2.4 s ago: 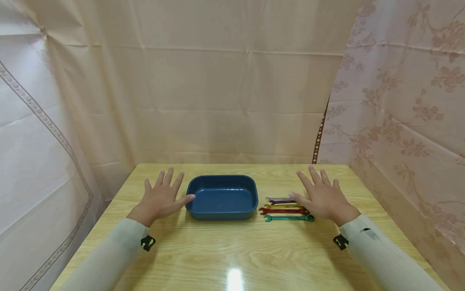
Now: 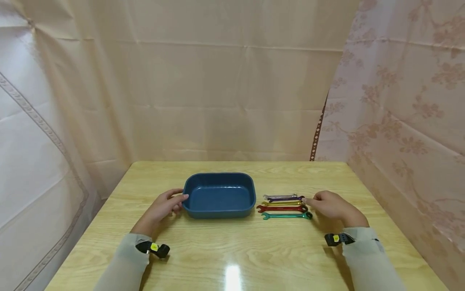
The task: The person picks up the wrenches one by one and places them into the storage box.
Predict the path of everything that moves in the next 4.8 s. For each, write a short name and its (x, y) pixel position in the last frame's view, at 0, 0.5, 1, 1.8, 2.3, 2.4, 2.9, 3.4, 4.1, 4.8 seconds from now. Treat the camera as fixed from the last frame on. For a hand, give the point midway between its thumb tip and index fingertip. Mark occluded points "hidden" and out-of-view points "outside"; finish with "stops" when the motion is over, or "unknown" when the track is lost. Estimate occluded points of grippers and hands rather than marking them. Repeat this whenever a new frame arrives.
right hand: (311, 205) (310, 207) (309, 212) (309, 217) (309, 218) (309, 218) (309, 218) (309, 217) (311, 216) (310, 214)

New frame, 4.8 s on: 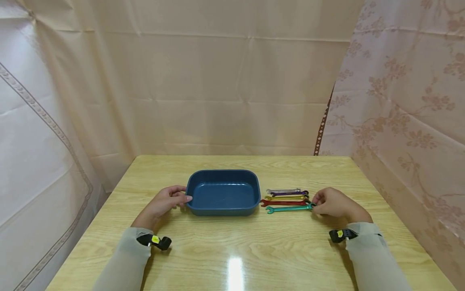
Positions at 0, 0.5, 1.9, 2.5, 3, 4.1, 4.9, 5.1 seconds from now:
green wrench: (291, 209) (291, 208) (293, 213) (293, 207) (294, 200) (289, 188) (277, 182) (275, 181)
right hand: (313, 209) (313, 209) (312, 207) (314, 202) (315, 197) (311, 187) (299, 180) (297, 180)

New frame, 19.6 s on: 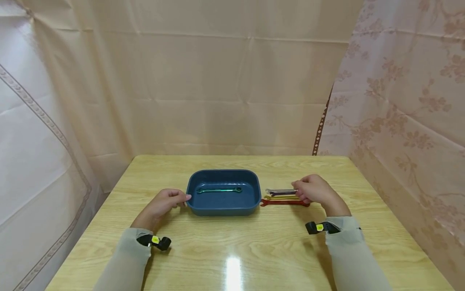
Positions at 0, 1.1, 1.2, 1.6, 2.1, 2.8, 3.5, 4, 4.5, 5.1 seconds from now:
right hand: (294, 186) (305, 194) (306, 197) (308, 203) (310, 204) (308, 205) stops

